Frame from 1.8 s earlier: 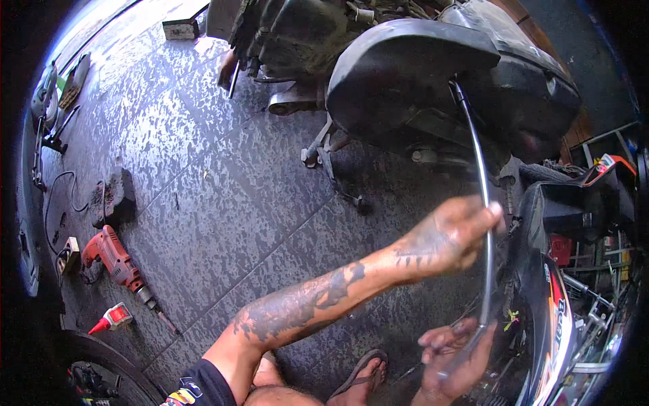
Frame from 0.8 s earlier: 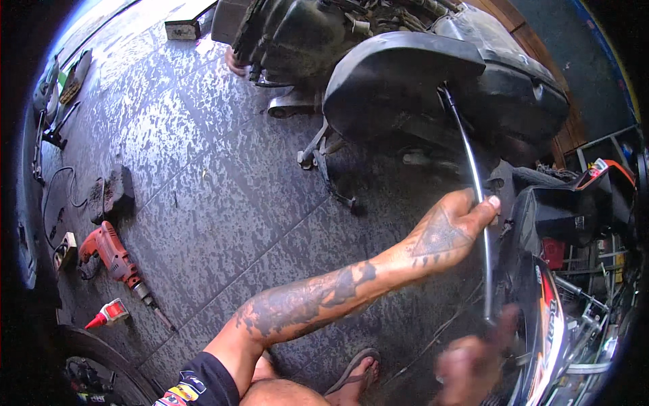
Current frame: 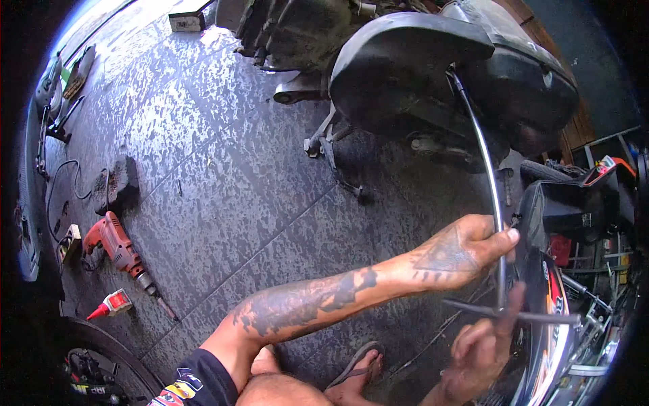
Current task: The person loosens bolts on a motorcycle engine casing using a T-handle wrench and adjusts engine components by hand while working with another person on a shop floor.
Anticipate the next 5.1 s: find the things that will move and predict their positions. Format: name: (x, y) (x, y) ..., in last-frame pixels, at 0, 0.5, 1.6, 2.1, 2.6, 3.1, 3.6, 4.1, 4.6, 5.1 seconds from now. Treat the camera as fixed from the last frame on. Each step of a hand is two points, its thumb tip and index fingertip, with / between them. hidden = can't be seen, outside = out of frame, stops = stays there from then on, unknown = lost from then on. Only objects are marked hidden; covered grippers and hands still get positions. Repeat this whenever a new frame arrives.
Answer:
steel T-handle wrench: (496, 203) (490, 198) (483, 205) (482, 205) (475, 201) (479, 199) (480, 201) (478, 199) (481, 202) (478, 194)
left hand: (519, 232)/(505, 260) (510, 215)/(497, 242) (508, 221)/(494, 247) (507, 212)/(490, 233) (503, 202)/(487, 226) (504, 190)/(486, 213) (499, 201)/(488, 221) (499, 228)/(484, 254) (510, 220)/(494, 244) (496, 205)/(481, 229)
right hand: (499, 328)/(517, 287) (483, 341)/(498, 315) (498, 318)/(487, 318) (513, 329)/(517, 316) (411, 323)/(399, 322) (385, 332)/(380, 326) (476, 295)/(509, 276) (486, 315)/(514, 280) (467, 320)/(462, 315) (487, 301)/(547, 283)

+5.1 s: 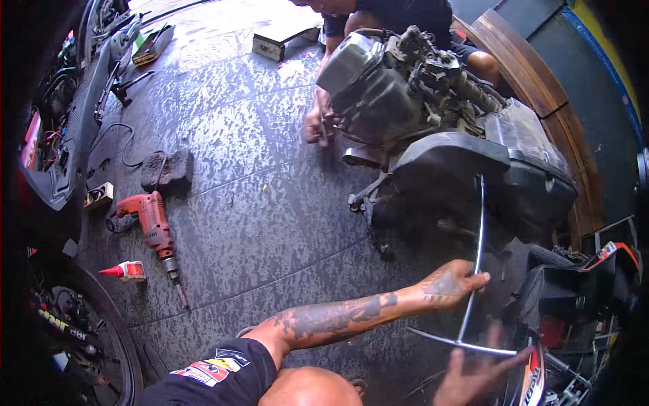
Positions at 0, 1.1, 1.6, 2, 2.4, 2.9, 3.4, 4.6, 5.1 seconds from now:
steel T-handle wrench: (478, 266) (474, 269) (473, 270) (471, 268) (475, 272) (475, 275) (483, 271) (477, 288) (464, 290)
left hand: (489, 276)/(475, 293) (488, 296)/(474, 306) (490, 279)/(475, 294) (487, 275)/(473, 292) (491, 275)/(475, 291) (489, 281)/(476, 297) (493, 280)/(481, 297) (489, 193)/(487, 186) (503, 132)/(492, 124)
right hand: (470, 348)/(520, 338) (442, 355)/(456, 333) (427, 358)/(423, 342) (463, 338)/(422, 353) (470, 346)/(434, 339) (466, 340)/(429, 323) (482, 327)/(475, 310) (463, 325)/(492, 291) (452, 318)/(477, 295)

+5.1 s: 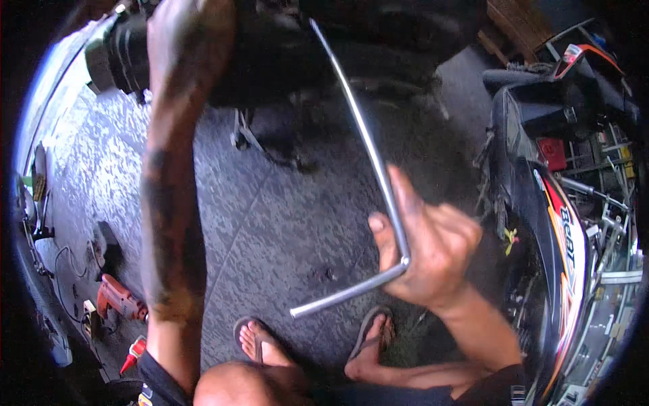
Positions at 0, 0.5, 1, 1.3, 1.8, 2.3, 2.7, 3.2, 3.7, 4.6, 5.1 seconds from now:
steel T-handle wrench: (377, 167) (422, 193) (495, 214) (478, 165) (476, 150) (469, 136) (468, 134) (464, 145) (422, 144) (454, 156) (440, 145)
left hand: outside (286, 69)/(281, 49) (499, 215)/(487, 232) (473, 134)/(475, 152) (465, 111)/(471, 129) (456, 96)/(459, 113) (480, 136)/(474, 162) (465, 137)/(453, 164) (447, 149)/(433, 167) (470, 165)/(463, 177) (466, 146)/(460, 160)
right hand: (386, 218)/(402, 165) (427, 247)/(443, 198) (493, 276)/(496, 256) (479, 206)/(484, 186) (481, 185)/(493, 160) (476, 182)/(492, 150) (480, 211)/(466, 217) (518, 183)/(501, 186) (403, 230)/(393, 228) (481, 205)/(479, 184) (449, 209)/(441, 202)

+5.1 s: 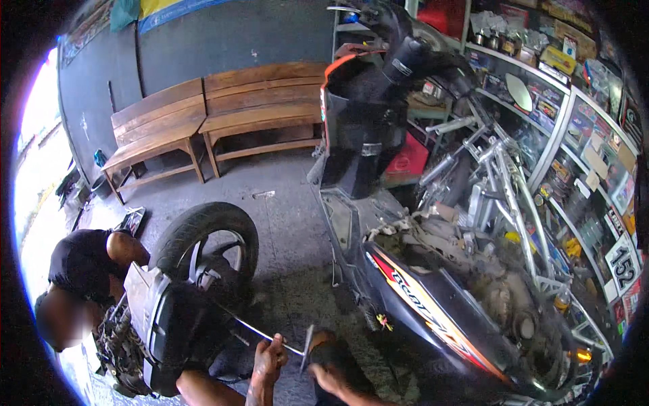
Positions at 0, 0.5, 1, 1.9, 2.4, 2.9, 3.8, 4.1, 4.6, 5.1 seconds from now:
steel T-handle wrench: (272, 340) (278, 336) (280, 326) (287, 321) (288, 328) (282, 326) (283, 325) (295, 315) (285, 328) (284, 330)
left hand: (278, 334)/(281, 344) (285, 332)/(287, 342) (289, 319)/(297, 327) (291, 319)/(299, 323) (284, 325)/(290, 331) (291, 322)/(296, 326) (284, 320)/(291, 322) (289, 318)/(296, 321) (279, 324)/(287, 329) (279, 325)/(288, 331)
right hand: (313, 356)/(313, 350) (325, 341)/(327, 342) (329, 349)/(326, 338) (318, 340)/(327, 330) (332, 332)/(329, 347) (327, 338)/(327, 348) (318, 345)/(322, 335) (345, 328)/(340, 331) (335, 337)/(333, 349) (330, 341)/(337, 345)

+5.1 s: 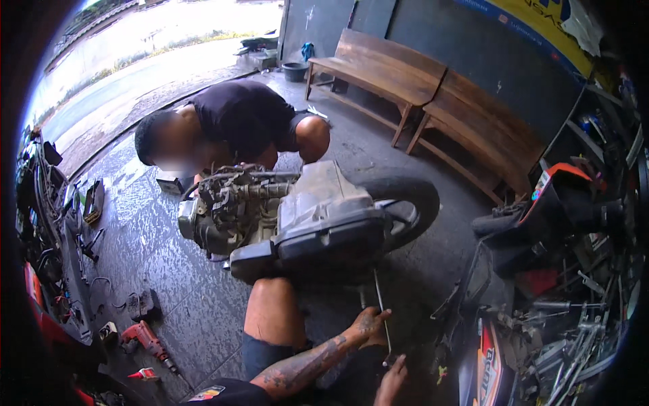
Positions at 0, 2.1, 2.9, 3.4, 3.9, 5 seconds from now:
left hand: (393, 311)/(386, 318) (400, 313)/(396, 321) (399, 311)/(392, 320) (397, 310)/(390, 320) (394, 308)/(388, 317) (361, 340)/(366, 353)
right hand: (403, 352)/(396, 357) (406, 350)/(412, 349) (389, 351)/(409, 341) (380, 355)/(404, 345) (406, 361)/(423, 349) (379, 343)/(390, 326)

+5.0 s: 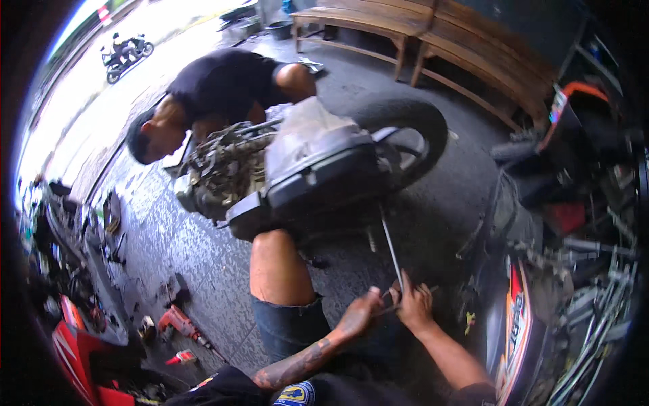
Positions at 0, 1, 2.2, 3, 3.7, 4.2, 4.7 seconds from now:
steel T-handle wrench: (394, 259) (381, 254) (433, 275) (337, 315) (255, 329) (208, 344) (244, 387)
left hand: (372, 290)/(381, 303) (365, 292)/(371, 322) (376, 154)/(349, 119) (353, 162)/(318, 130) (259, 336)/(247, 331) (213, 355)/(216, 357) (247, 395)/(252, 399)
right hand: (394, 291)/(404, 270) (385, 290)/(391, 279) (420, 321)/(424, 316) (342, 332)/(336, 335) (339, 343)/(326, 338) (323, 304)/(333, 305) (343, 277)/(347, 272)

